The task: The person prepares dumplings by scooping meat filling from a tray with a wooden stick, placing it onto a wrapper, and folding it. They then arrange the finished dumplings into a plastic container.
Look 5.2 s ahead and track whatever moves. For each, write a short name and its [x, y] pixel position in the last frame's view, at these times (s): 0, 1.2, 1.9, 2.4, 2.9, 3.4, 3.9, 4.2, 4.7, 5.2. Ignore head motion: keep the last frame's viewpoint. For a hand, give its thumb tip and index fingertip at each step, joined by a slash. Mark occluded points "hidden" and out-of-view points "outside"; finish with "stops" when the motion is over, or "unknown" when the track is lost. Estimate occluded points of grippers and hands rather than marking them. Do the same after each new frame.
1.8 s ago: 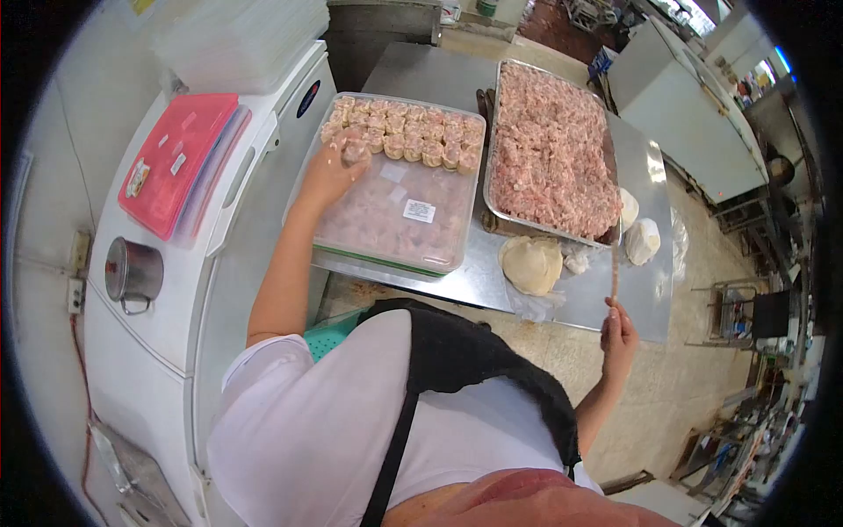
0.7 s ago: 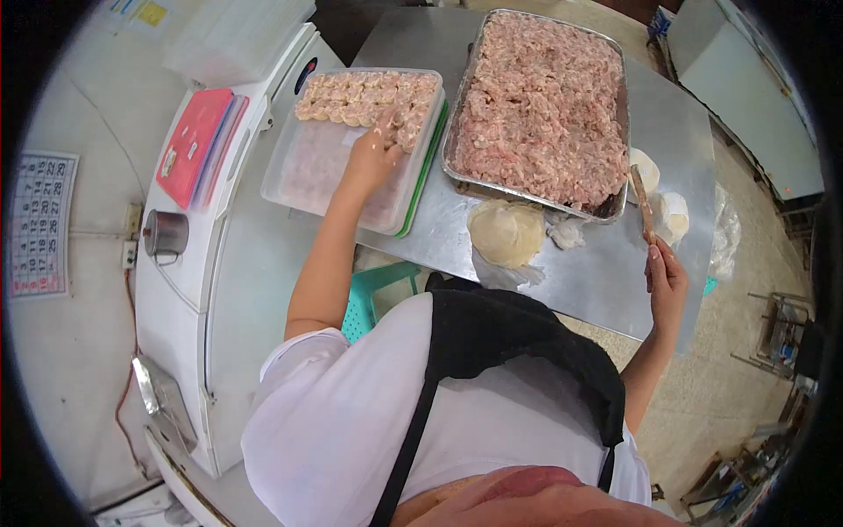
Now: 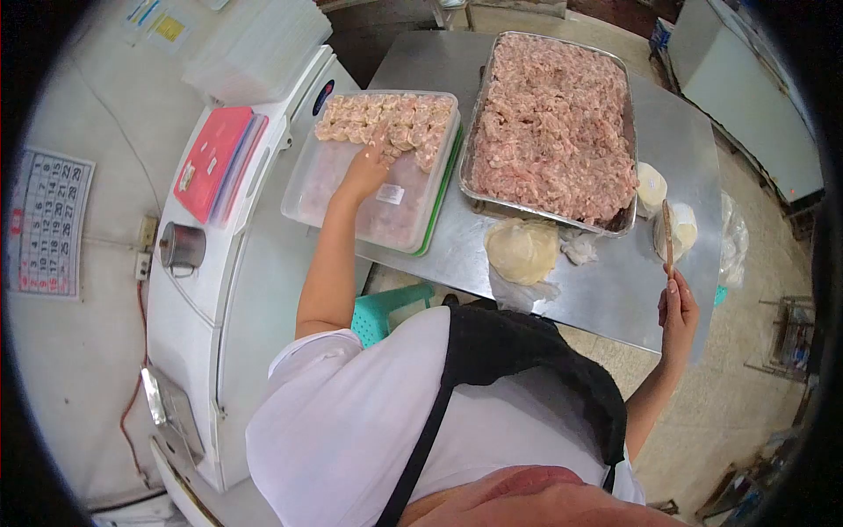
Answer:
flat wooden stick: [668, 240] [609, 192] [573, 175] [577, 169] [564, 171] [537, 140] [596, 138] [569, 164] [582, 186] [574, 165]
dumpling in round wrapper: hidden hidden [536, 249] [531, 247] [464, 147] [507, 135] [537, 120] [526, 137] [513, 139] [521, 141]
left hand: [383, 160]/[385, 116] [433, 189]/[451, 162] [523, 250]/[529, 243] [519, 244]/[524, 226] [458, 131]/[470, 126] [465, 86]/[509, 95] [510, 95]/[534, 93] [547, 159]/[546, 130] [533, 148]/[523, 130] [541, 163]/[537, 128]
right hand: [671, 279]/[668, 264] [628, 217]/[629, 206] [590, 183]/[599, 186] [595, 180]/[598, 183] [573, 173]/[574, 189] [565, 174]/[568, 161] [620, 175]/[616, 168] [605, 203]/[601, 196] [605, 210]/[607, 206] [611, 203]/[612, 185]

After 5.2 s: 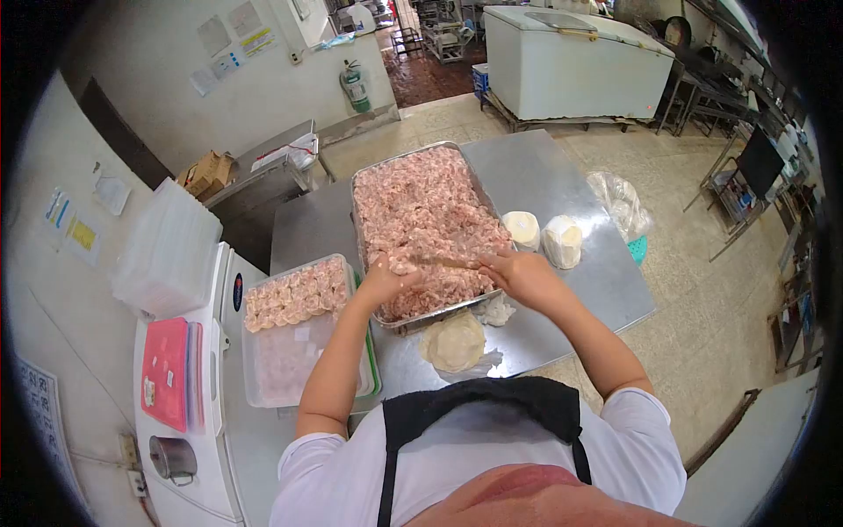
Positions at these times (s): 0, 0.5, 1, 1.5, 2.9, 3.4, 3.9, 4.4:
flat wooden stick: [445, 262] [473, 244] [457, 270] [430, 282] [402, 284] [429, 308] [489, 327] [482, 280]
dumpling in round wrapper: [402, 266] [425, 263] [426, 281] [394, 283] [367, 293] [267, 339] [327, 323] hidden
left hand: [424, 274]/[408, 249] [445, 273]/[425, 238] [445, 284]/[425, 263] [413, 288]/[405, 265] [385, 306]/[372, 279] [276, 349]/[264, 335] [334, 329]/[310, 287] [332, 327]/[321, 295]
right hand: [486, 270]/[480, 256] [511, 259]/[504, 255] [497, 274]/[488, 265] [477, 284]/[472, 275] [450, 291]/[447, 276] [449, 329]/[447, 315] [503, 359]/[500, 350] [511, 294]/[512, 304]

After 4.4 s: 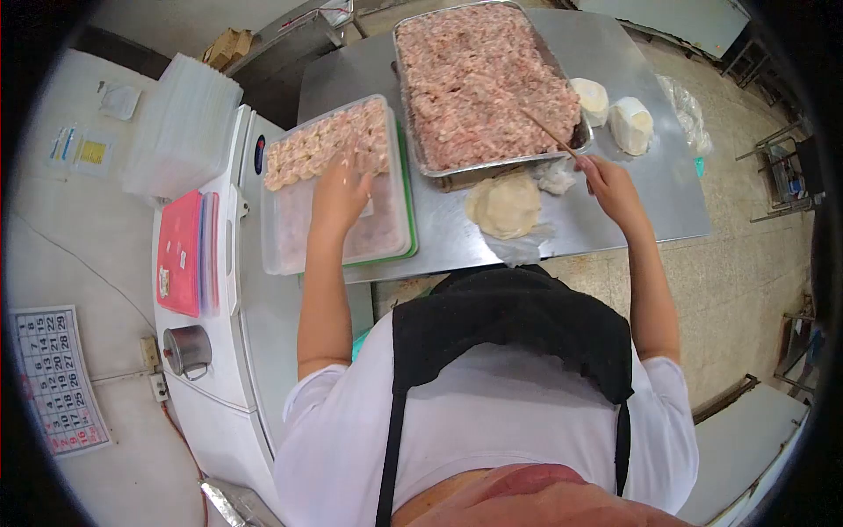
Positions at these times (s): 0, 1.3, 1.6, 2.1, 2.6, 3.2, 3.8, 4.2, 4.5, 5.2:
flat wooden stick: [551, 134] [513, 103] [502, 126] [515, 132] [505, 122] [515, 108] [544, 102] [512, 97] [546, 119] [375, 149]
dumpling in round wrapper: hidden [458, 186] [420, 182] [445, 159] [445, 136] [465, 104] [491, 91] [462, 117] [468, 120] [346, 176]
left hand: [367, 172]/[355, 134] [455, 179]/[456, 171] [413, 179]/[418, 171] [425, 140]/[442, 134] [408, 123]/[434, 110] [413, 89]/[451, 82] [515, 109]/[499, 69] [488, 122]/[466, 105] [489, 137]/[470, 114] [373, 193]/[361, 160]
right hand: [583, 155]/[581, 170] [556, 98]/[562, 100] [517, 137]/[529, 140] [529, 132]/[535, 146] [518, 123]/[525, 137] [555, 111]/[553, 105] [577, 107]/[567, 114] [563, 110]/[551, 94] [581, 117]/[578, 112] [426, 152]/[426, 135]

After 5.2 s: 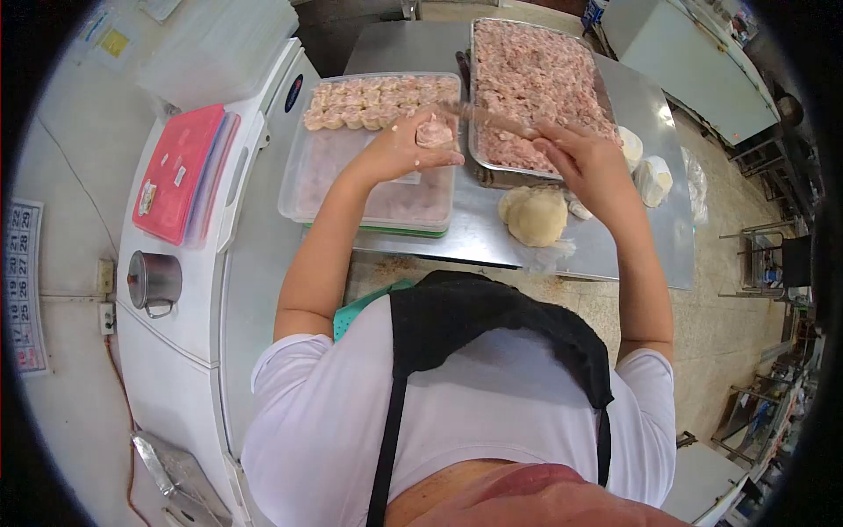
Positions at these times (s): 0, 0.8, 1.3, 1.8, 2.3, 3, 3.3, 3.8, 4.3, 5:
flat wooden stick: [490, 120] [590, 148] [614, 122] [613, 151] [615, 131] [558, 117] [555, 107] [602, 129] [576, 128] [568, 127]
dumpling in round wrapper: [433, 134] [403, 139] [408, 133] stops
dumpling in round wrapper: hidden hidden [566, 205] [566, 209] [576, 128] [530, 97] [531, 89] [586, 112] [537, 122] [518, 125]
left hand: [462, 160]/[452, 125] [408, 142]/[393, 102] [499, 152]/[503, 126] [557, 217]/[555, 208] [558, 113]/[564, 111] [482, 51]/[516, 68] [490, 47]/[520, 62] [592, 137]/[589, 92] [551, 134]/[535, 117] [533, 147]/[522, 110]
right hand: [543, 141]/[539, 127] [608, 181]/[595, 187] [637, 126]/[645, 135] [627, 165]/[627, 169] [622, 130]/[611, 147] [588, 135]/[587, 128] [591, 131]/[589, 122] [628, 149]/[613, 146] [612, 143]/[606, 131] [607, 154]/[601, 139]

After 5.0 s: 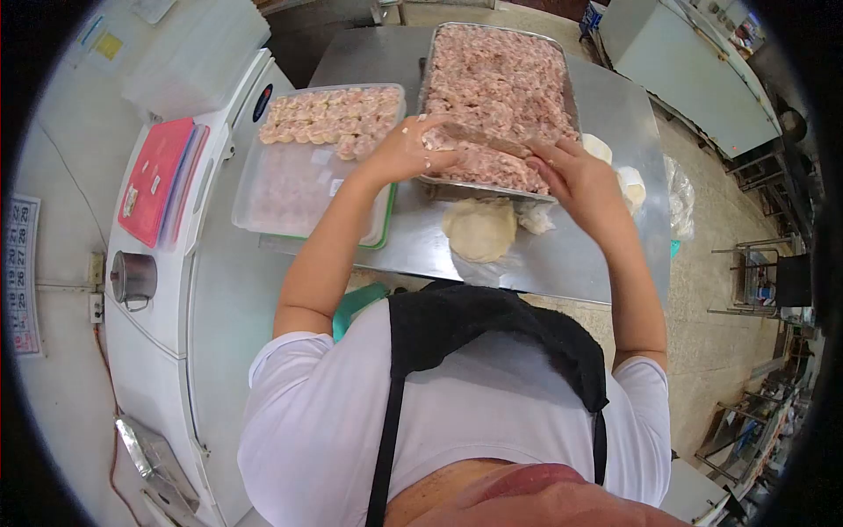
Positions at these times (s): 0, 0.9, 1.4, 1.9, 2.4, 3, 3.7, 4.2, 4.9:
flat wooden stick: [485, 140] [507, 189] [533, 170] [571, 126] [542, 117] [504, 172] [510, 125] [525, 137] [509, 164]
dumpling in round wrapper: [439, 138] [282, 155] [331, 146] stops
dumpling in round wrapper: hidden hidden hidden [497, 228] [504, 228] [439, 166] [454, 120] [494, 118] [475, 153]
left hand: [456, 161]/[450, 121] [286, 160]/[279, 127] [339, 153]/[321, 112] [462, 206]/[471, 178] [483, 234]/[487, 222] [428, 149]/[436, 140] [433, 87]/[452, 84] [478, 88]/[474, 89] [472, 137]/[472, 131]
right hand: [530, 168]/[527, 150] [509, 228]/[506, 222] [550, 198]/[540, 206] [594, 131]/[596, 135] [562, 123]/[568, 130] [517, 171]/[524, 182] [549, 155]/[551, 149] [550, 147]/[555, 143] [525, 164]/[530, 175]

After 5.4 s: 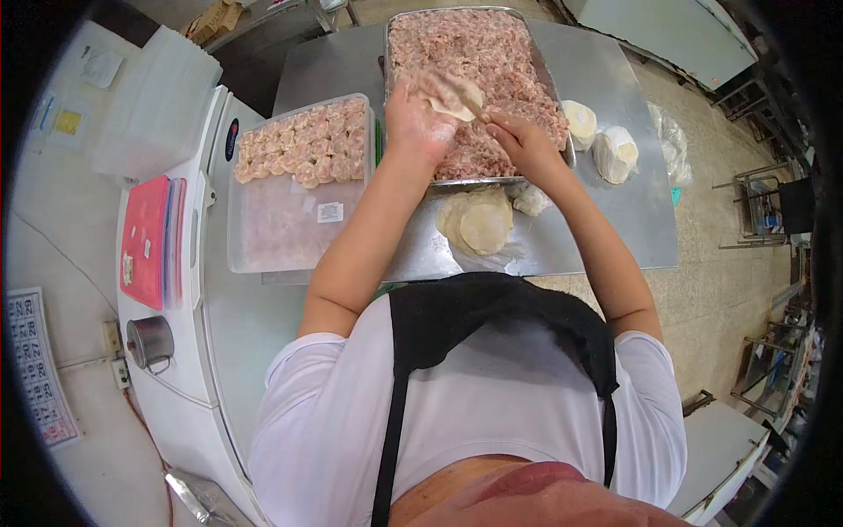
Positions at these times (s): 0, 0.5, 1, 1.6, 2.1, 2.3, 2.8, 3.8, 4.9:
flat wooden stick: [461, 100] [479, 104] [521, 115] [523, 124] [511, 128] [525, 103] [345, 172] [498, 161] [496, 108]
dumpling in round wrapper: [454, 97] [438, 101] [497, 103] [467, 123] [482, 127] [465, 127] [308, 187] [284, 179] [299, 174]
left hand: [407, 74]/[436, 67] [393, 74]/[433, 72] [501, 125]/[490, 78] [483, 141]/[461, 111] [503, 142]/[484, 127] [487, 147]/[464, 112] [337, 198]/[325, 169] [297, 180]/[269, 144] [486, 231]/[489, 212]
right hand: [496, 125]/[492, 120] [540, 133]/[527, 114] [572, 132]/[556, 127] [555, 133]/[549, 127] [563, 143]/[550, 125] [579, 130]/[567, 102] [407, 183]/[398, 160] [522, 187]/[513, 195] [505, 107]/[509, 109]

